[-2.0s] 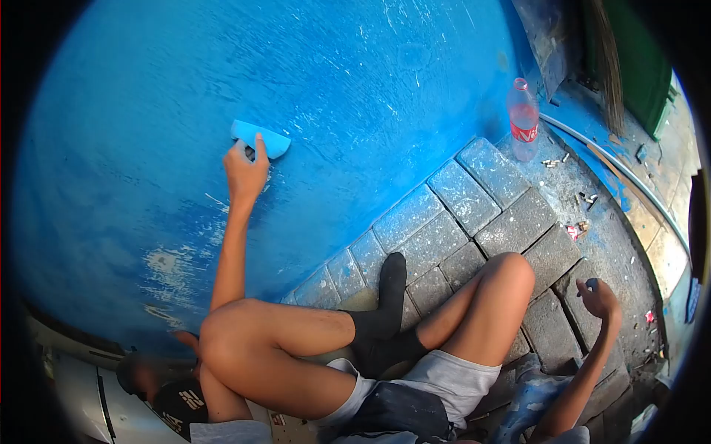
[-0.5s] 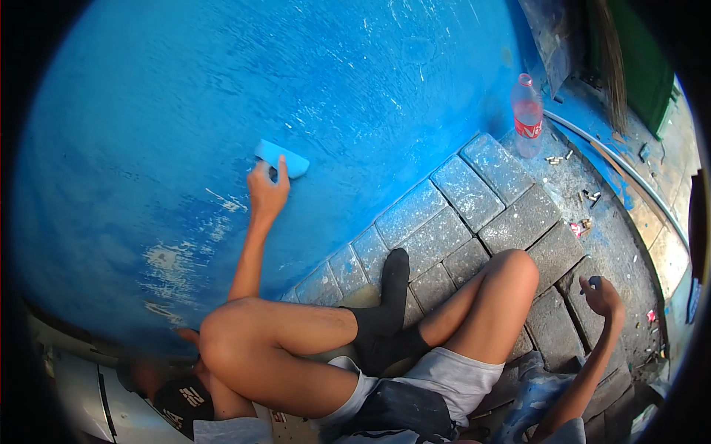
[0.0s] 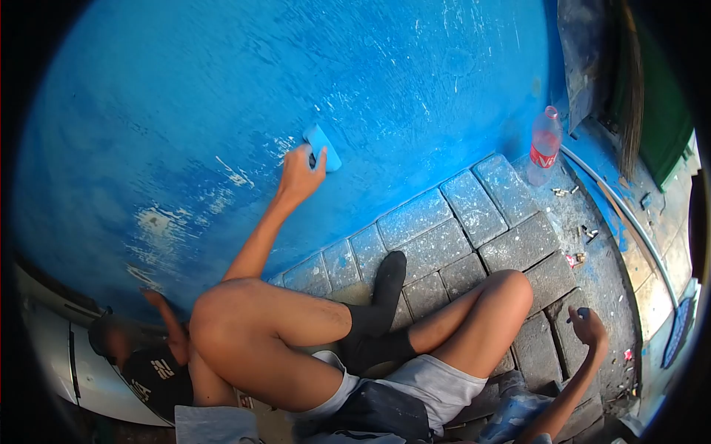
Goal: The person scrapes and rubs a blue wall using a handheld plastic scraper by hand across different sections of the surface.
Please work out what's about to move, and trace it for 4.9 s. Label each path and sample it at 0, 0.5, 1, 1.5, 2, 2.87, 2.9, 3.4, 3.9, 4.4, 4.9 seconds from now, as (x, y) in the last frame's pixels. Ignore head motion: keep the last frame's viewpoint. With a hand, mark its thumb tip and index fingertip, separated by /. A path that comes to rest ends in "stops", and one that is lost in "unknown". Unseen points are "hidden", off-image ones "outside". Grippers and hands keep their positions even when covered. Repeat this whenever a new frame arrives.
light blue plastic scraper: (323, 148) (335, 152) (346, 155) (344, 167) (325, 142) (321, 120) (314, 111) (339, 130) (349, 136) (359, 140) (362, 143)
left hand: (324, 149)/(313, 161) (338, 151)/(329, 160) (350, 155)/(340, 161) (345, 170)/(334, 180) (328, 143)/(320, 158) (326, 124)/(316, 137) (318, 111)/(310, 127) (343, 131)/(331, 143) (356, 139)/(342, 150) (367, 141)/(353, 150) (369, 144)/(355, 153)

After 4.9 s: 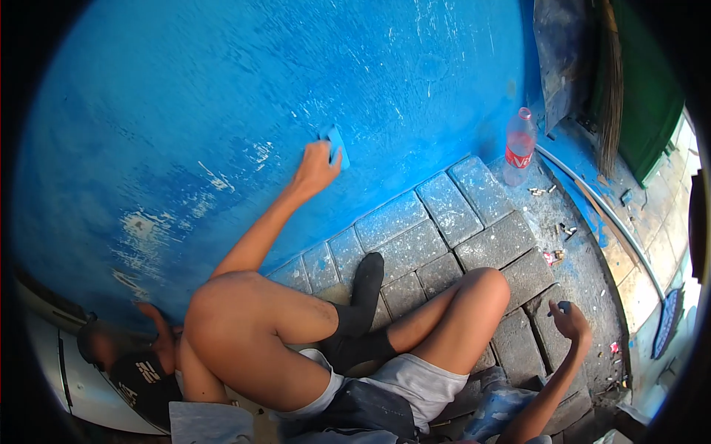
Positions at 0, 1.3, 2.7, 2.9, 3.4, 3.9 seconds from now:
light blue plastic scraper: (337, 148) (304, 128) (306, 177) (264, 133) (278, 141) (295, 155)
left hand: (343, 149)/(331, 157) (311, 130)/(301, 142) (308, 176)/(300, 183) (268, 133)/(266, 147) (280, 138)/(274, 154) (296, 157)/(288, 165)

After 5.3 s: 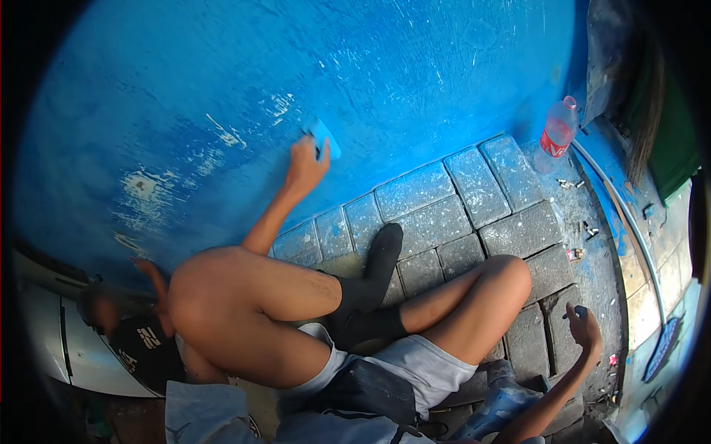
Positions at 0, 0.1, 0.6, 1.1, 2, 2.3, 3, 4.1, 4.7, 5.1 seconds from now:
light blue plastic scraper: (324, 139) (329, 152) (331, 149) (326, 141) (283, 104) (327, 155) (331, 166) (363, 101) (376, 151) (381, 161)
left hand: (326, 142)/(317, 150) (331, 151)/(322, 156) (332, 146)/(324, 152) (327, 143)/(320, 147) (285, 105)/(281, 116) (333, 157)/(327, 158) (328, 172)/(324, 169) (369, 106)/(361, 108) (382, 153)/(371, 156) (387, 164)/(378, 171)

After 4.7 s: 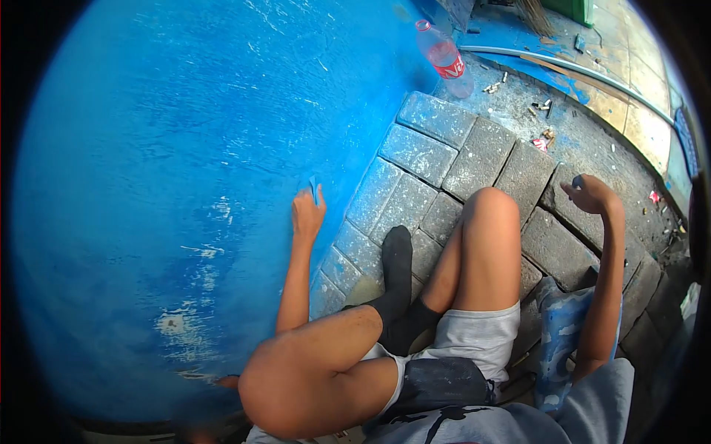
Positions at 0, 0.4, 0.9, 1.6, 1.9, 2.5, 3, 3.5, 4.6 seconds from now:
light blue plastic scraper: (313, 190) (326, 193) (315, 186) (326, 193) (283, 187) (304, 186) (326, 192) (294, 191) (324, 195)
left hand: (318, 188)/(314, 195) (331, 192)/(330, 202) (315, 180)/(317, 193) (326, 184)/(327, 200) (277, 179)/(284, 197) (302, 175)/(303, 195) (326, 183)/(323, 201) (288, 185)/(294, 203) (328, 189)/(328, 199)

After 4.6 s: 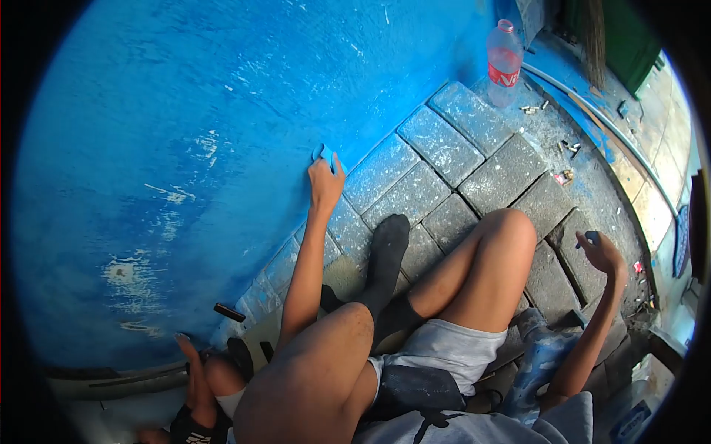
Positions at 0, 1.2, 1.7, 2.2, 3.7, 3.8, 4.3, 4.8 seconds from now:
light blue plastic scraper: (330, 159) (184, 302) (151, 333) (286, 223) (255, 124) (282, 135) (267, 125) (270, 137)
left hand: (337, 153)/(332, 164) (175, 304)/(194, 311) (142, 343)/(154, 335) (275, 218)/(286, 234) (249, 115)/(257, 126) (284, 128)/(289, 140) (265, 118)/(272, 129) (267, 129)/(275, 150)
right hand: (579, 233)/(583, 249) (584, 210)/(579, 239) (596, 201)/(585, 222) (603, 204)/(597, 215) (612, 207)/(610, 206) (613, 207)/(610, 207) (610, 208)/(601, 212) (603, 213)/(593, 242)

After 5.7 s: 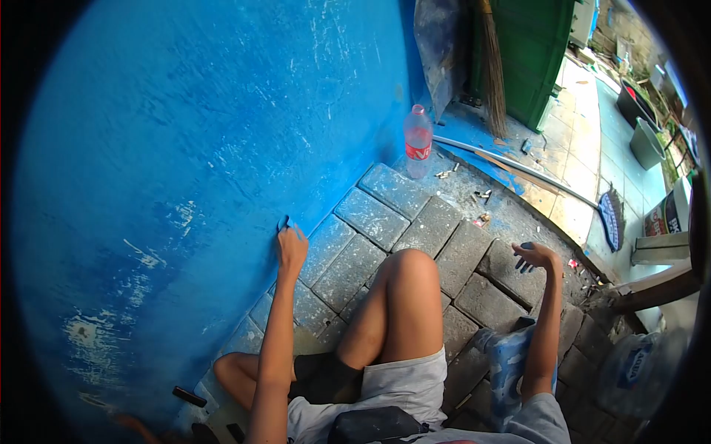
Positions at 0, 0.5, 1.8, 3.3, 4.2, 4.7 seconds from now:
light blue plastic scraper: (293, 228) (256, 198) (281, 297) (298, 315) (245, 122) (184, 146)
left hand: (296, 225)/(295, 237) (253, 192)/(258, 213) (283, 297)/(278, 308) (298, 320)/(295, 309) (286, 311)/(276, 295) (288, 317)/(279, 297)
right hand: (512, 245)/(516, 258) (509, 246)/(516, 260) (401, 204)/(406, 201) (299, 328)/(316, 317) (238, 140)/(251, 101) (175, 161)/(178, 126)

